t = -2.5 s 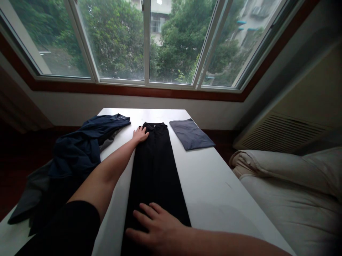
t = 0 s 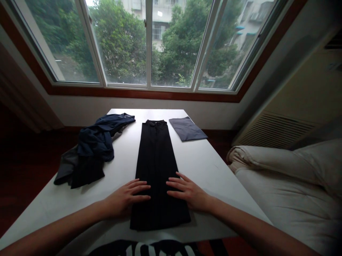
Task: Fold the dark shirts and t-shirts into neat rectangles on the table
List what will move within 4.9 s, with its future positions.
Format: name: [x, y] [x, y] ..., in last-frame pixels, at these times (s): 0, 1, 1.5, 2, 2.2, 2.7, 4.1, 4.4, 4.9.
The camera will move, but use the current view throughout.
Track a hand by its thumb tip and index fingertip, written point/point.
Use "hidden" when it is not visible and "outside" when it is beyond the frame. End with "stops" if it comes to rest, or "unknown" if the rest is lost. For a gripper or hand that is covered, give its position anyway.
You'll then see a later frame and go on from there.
black trousers: [157, 167] [156, 190] [158, 181] [155, 174] [154, 171] [154, 161] [154, 144] stops
left hand: [134, 207]/[152, 200] outside unknown
right hand: [180, 200]/[167, 196] outside [191, 170]/[179, 173] [169, 142]/[161, 145] [168, 141]/[161, 143] [163, 135]/[163, 137] [156, 140]/[157, 134] [164, 137]/[163, 135] [175, 156]/[172, 156]

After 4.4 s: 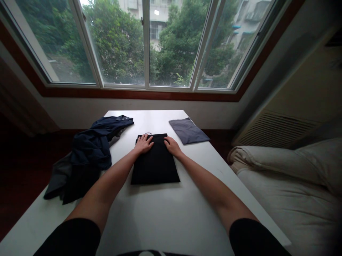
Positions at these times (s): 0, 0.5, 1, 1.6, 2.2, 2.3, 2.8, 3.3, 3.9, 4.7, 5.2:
black trousers: [155, 159] [155, 159] [155, 159] [155, 159] [155, 159] [155, 159] [155, 159] [160, 166] [157, 159] [154, 154] [155, 154]
left hand: [154, 143]/[152, 137] [164, 158]/[165, 150] [166, 160]/[167, 150] [164, 160]/[165, 151] [145, 187]/[145, 189] [148, 188]/[149, 188] [151, 195]/[157, 187] [159, 211]/[163, 206] [136, 175]/[139, 177] [157, 179]/[160, 163] [145, 178]/[149, 175]
right hand: [165, 141]/[163, 138] [177, 163]/[174, 163] [176, 176]/[169, 178] [183, 177]/[177, 181] [195, 158]/[196, 163] [188, 158]/[188, 161] [163, 175]/[157, 166] [150, 171]/[149, 157] unknown

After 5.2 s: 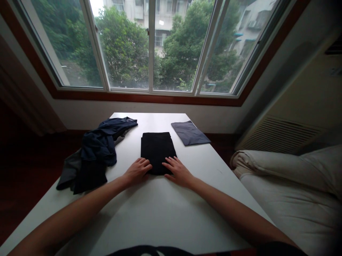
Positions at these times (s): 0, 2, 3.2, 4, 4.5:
black trousers: [158, 152] [199, 114] [189, 131] stops
navy button-up shirt: [104, 141] [104, 141] [104, 141] [106, 139] [157, 183]
right hand: [165, 176]/[162, 164] [212, 114]/[211, 113] [179, 140]/[181, 134] [163, 145]/[162, 144] [165, 138]/[163, 143]

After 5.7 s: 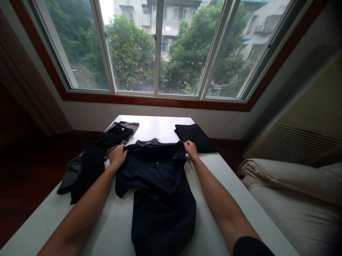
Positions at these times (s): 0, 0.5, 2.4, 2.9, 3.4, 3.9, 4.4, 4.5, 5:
navy button-up shirt: [160, 192] [160, 191] [138, 114] [167, 215] outside [166, 246] [157, 205] stops
left hand: [127, 149]/[126, 148] [131, 152]/[130, 146] [66, 41]/[64, 54] unknown
right hand: [185, 145]/[183, 147] [170, 151]/[169, 148] [231, 52]/[224, 57] unknown

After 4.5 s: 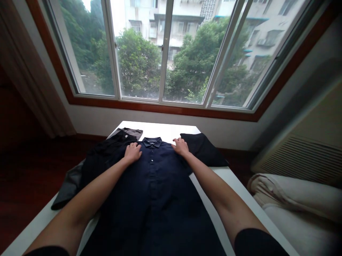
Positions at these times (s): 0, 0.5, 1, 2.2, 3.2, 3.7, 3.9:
navy button-up shirt: [152, 196] [152, 196] [152, 191] [153, 187] [162, 195] [157, 194] [157, 194]
left hand: [141, 151]/[141, 147] [147, 154]/[145, 148] [154, 156]/[154, 151] outside/[223, 248] [177, 159]/[177, 155] [160, 154]/[160, 150] [144, 147]/[142, 141]
right hand: [171, 145]/[173, 141] [163, 154]/[165, 148] [187, 147]/[189, 146] [198, 148]/[203, 148] [182, 151]/[181, 144] [172, 157]/[174, 151] [174, 156]/[175, 151]

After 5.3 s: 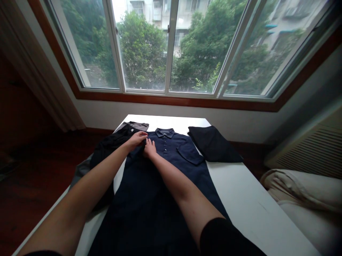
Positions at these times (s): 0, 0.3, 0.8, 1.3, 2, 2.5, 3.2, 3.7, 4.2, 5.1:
crumpled black garment: [106, 151] [106, 151] [106, 151] [106, 151] [106, 151] [106, 151] [101, 162] [101, 162] [96, 174] [96, 174]
left hand: [148, 135]/[147, 135] [147, 144]/[148, 144] [154, 145]/[149, 139] [150, 140]/[146, 135] [152, 147]/[150, 141] [144, 199]/[149, 181] [111, 195]/[112, 185] [87, 197]/[99, 186] [121, 220]/[129, 204] outside
right hand: [141, 150]/[142, 142] [159, 147]/[158, 144] [182, 147]/[185, 142] [182, 146]/[185, 141] [182, 146]/[184, 141] [192, 210]/[184, 190] outside/[185, 239] outside outside [196, 214]/[190, 191]

